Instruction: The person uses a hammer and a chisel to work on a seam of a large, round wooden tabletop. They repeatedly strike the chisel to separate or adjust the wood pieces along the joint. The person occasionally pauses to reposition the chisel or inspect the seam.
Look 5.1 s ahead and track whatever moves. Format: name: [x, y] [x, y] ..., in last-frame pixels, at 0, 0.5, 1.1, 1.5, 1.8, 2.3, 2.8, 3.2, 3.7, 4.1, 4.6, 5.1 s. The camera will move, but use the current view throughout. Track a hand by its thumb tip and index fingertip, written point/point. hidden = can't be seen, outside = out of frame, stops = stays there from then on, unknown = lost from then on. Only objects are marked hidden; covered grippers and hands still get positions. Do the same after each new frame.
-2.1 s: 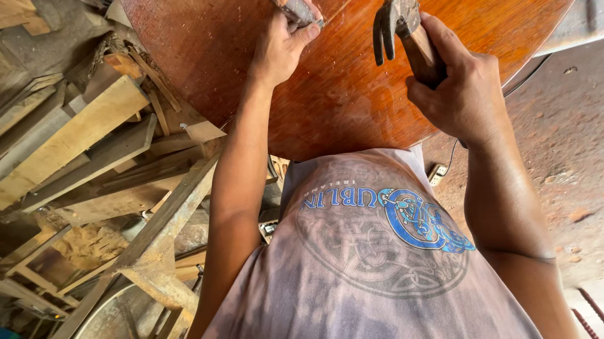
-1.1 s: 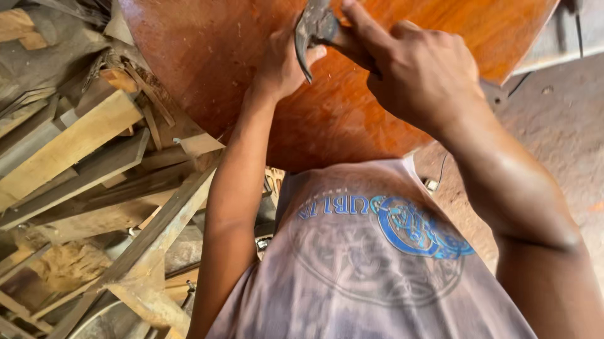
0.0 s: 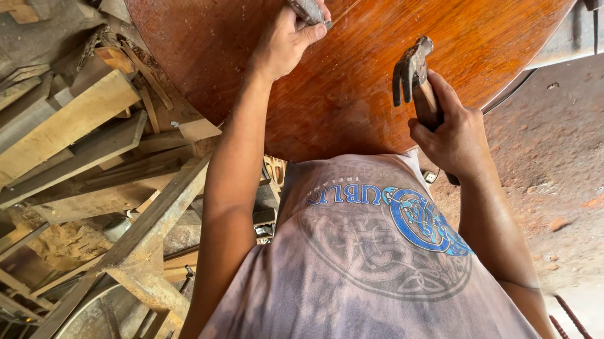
claw hammer with wooden handle: [427, 104] [424, 102] [378, 42] [438, 80] [457, 104] [470, 122] [450, 108] [371, 54] [421, 58] [430, 86] [419, 75] [421, 75]
short wide-bladed chisel: [309, 10] [314, 13] [285, 31] [266, 43] [376, 125] [256, 56] [293, 22] [307, 32] [307, 27] outside [294, 5] [289, 3]
left hand: [324, 27]/[321, 14] [329, 28]/[324, 19] [332, 29]/[331, 17] [281, 62]/[275, 46] [357, 127]/[352, 110] [283, 72]/[276, 69] [312, 38]/[303, 24] [321, 43]/[308, 22] [321, 41]/[310, 27] outside [313, 22]/outside [310, 20]/outside
right hand: [415, 124]/[432, 71] [411, 123]/[431, 67] [388, 56]/outside [424, 97]/[449, 43] [438, 117]/[465, 71] [446, 138]/[478, 94] [428, 125]/[456, 72] [364, 65]/[367, 9] [405, 84]/[425, 18] [412, 104]/[432, 53] [402, 97]/[425, 40] [403, 98]/[427, 40]

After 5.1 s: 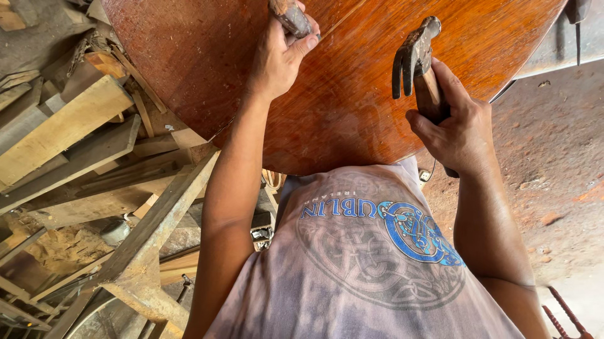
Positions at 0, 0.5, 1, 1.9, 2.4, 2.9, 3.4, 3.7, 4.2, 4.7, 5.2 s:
claw hammer with wooden handle: [428, 94] [430, 53] [357, 51] [427, 75] [422, 75] [360, 59] [418, 55] [416, 80] [430, 63] [419, 40] [438, 68]
short wide-bladed chisel: [293, 20] [305, 22] [304, 20] [300, 15] [300, 15] [296, 25] [292, 34] [295, 23] [301, 23] [282, 33] [297, 14]
left hand: [315, 36]/[303, 9] [321, 39]/[310, 11] [331, 43]/[321, 6] [318, 34]/[311, 9] [319, 34]/[313, 9] [331, 40]/[323, 5] [314, 50]/[305, 33] [312, 38]/[304, 23] [318, 39]/[310, 26] [305, 44]/[298, 29] [318, 31]/[314, 21]
right hand: [410, 116]/[435, 60] [406, 80]/[436, 14] [373, 74]/[363, 5] [413, 98]/[433, 32] [409, 100]/[429, 34] [377, 73]/[369, 11] [410, 82]/[424, 12] [408, 102]/[425, 40] [411, 87]/[442, 20] [411, 55]/[421, 16] [420, 87]/[450, 25]

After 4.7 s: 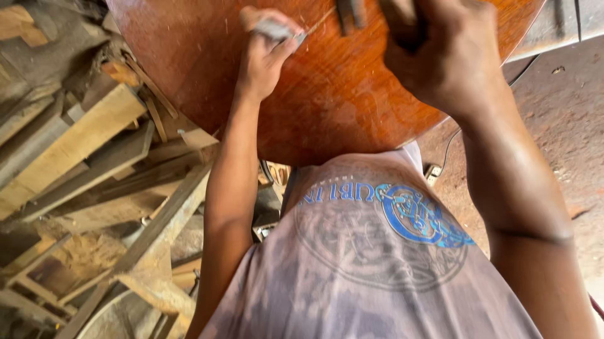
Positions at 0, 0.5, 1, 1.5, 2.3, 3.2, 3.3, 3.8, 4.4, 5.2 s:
claw hammer with wooden handle: [404, 21] [430, 48] [427, 38] [355, 17] [437, 42] [347, 13] [349, 23] [509, 123] [489, 6] [564, 90]
short wide-bladed chisel: [274, 30] [288, 5] [293, 6] [291, 6] [287, 6] [299, 18] [304, 21] [275, 12] [462, 55] [544, 34]
long narrow chisel with reddish handle: [577, 13] [577, 13] [577, 13] [577, 13] [577, 13] [577, 13] [577, 13] [577, 13] [599, 32] outside
left hand: [297, 39]/[289, 25] [309, 24]/[304, 15] [311, 26]/[305, 17] [321, 26]/[312, 15] [302, 27]/[294, 9] [316, 39]/[307, 28] [318, 38]/[306, 26] [293, 27]/[280, 3] [402, 62]/[386, 18] [482, 53]/[480, 30]
right hand: [398, 37]/outside [413, 70]/[437, 3] [411, 58]/outside [375, 16]/[368, 3] [425, 67]/outside [357, 45]/outside [349, 64]/[329, 12] [481, 125]/[512, 97] [493, 23]/[510, 11] [518, 112]/[535, 88]

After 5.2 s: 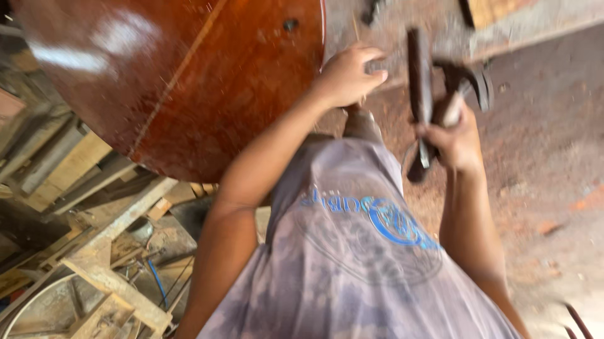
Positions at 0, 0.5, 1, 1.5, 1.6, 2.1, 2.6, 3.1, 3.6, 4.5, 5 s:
claw hammer with wooden handle: [451, 111] [348, 82] [351, 82] [343, 67] [340, 64] [261, 47] [196, 61] [262, 57] [299, 65] [295, 69] [281, 72]
short wide-bladed chisel: [376, 67] [344, 2] stops
long narrow chisel with reddish handle: [420, 85] [179, 96] [148, 85] [155, 66] [158, 68] [176, 60] [171, 68] [166, 76] [129, 113] [180, 68] [186, 69]
left hand: [385, 77]/[384, 57] [231, 100]/[229, 86] [216, 73]/[192, 65] [210, 61]/[205, 57] [209, 61]/[203, 57] [222, 54]/[210, 50] [223, 57]/[210, 47] [223, 62]/[222, 63] [210, 87]/[204, 85] [224, 60]/[223, 62] [233, 62]/[232, 60]
right hand: [416, 130]/[429, 108] [336, 101]/[343, 75] [335, 99]/[349, 83] [328, 90]/[334, 54] [325, 87]/[331, 50] [270, 75]/[245, 28] [216, 76]/[175, 45] [272, 79]/[235, 25] [302, 94]/[285, 35] [293, 96]/[280, 43] [285, 97]/[264, 44]

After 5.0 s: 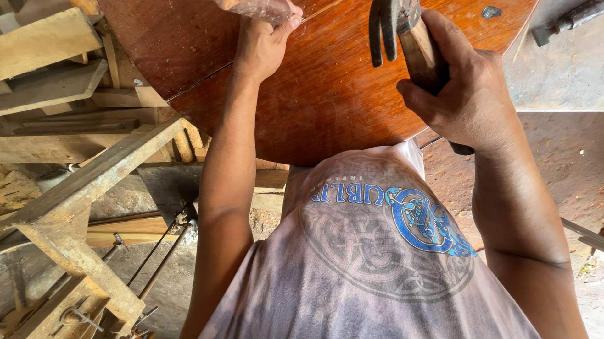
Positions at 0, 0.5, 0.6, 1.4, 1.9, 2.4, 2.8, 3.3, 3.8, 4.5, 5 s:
claw hammer with wooden handle: [423, 57] [343, 43] [355, 37] [430, 52] [338, 41] [414, 52] [424, 51] [417, 49] [475, 173] [485, 169] [493, 127]
short wide-bladed chisel: [570, 20] [570, 20] [570, 20] [570, 20] [570, 20] [570, 20] [570, 20] [570, 20] [570, 20] [529, 25] [378, 64]
long narrow chisel with reddish handle: [264, 8] [269, 13] [268, 12] [261, 3] [245, 7] [228, 12] [263, 8] [227, 5] [493, 8] [572, 35] [572, 35]
left hand: [298, 19]/[296, 17] [298, 19]/[300, 8] [298, 19]/[298, 7] [298, 8]/[297, 9] [301, 13]/[299, 7] [285, 17]/[286, 17] [296, 15]/[295, 15] [271, 20]/[272, 21] [429, 62]/[426, 60] [459, 42]/[456, 19] [323, 69]/[325, 36]
right hand: [403, 86]/[426, 16] [367, 64]/outside [374, 64]/outside [421, 81]/outside [369, 53]/outside [410, 78]/outside [409, 81]/outside [410, 89]/[436, 15] [462, 167]/[483, 145] [472, 166]/[488, 146] [474, 130]/[495, 100]

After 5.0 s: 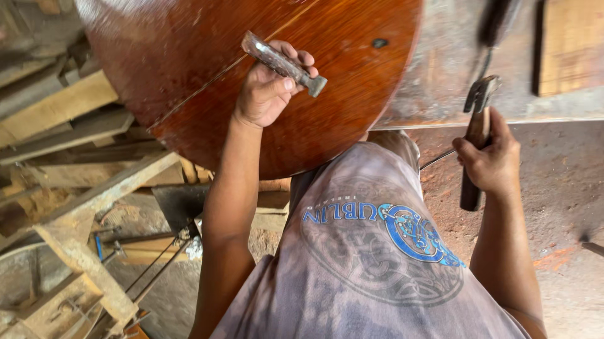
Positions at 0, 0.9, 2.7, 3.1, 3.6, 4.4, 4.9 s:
claw hammer with wooden handle: [477, 137] [411, 95] [388, 82] [378, 75] [374, 41] [377, 64] [358, 75]
short wide-bladed chisel: [283, 64] [234, 27] [233, 32] [247, 24] [259, 32] [209, 40] [246, 38]
left hand: [292, 82]/[293, 52] [273, 28]/[262, 24] [269, 36]/[264, 30] [285, 34]/[273, 26] [294, 43]/[279, 30] [249, 51]/[243, 39] [285, 47]/[277, 39]
right hand: [457, 140]/[477, 110] [393, 112]/[406, 65] [375, 98]/[385, 50] [368, 92]/[373, 39] [357, 57]/[358, 34] [367, 82]/[371, 37] [350, 93]/[351, 31]

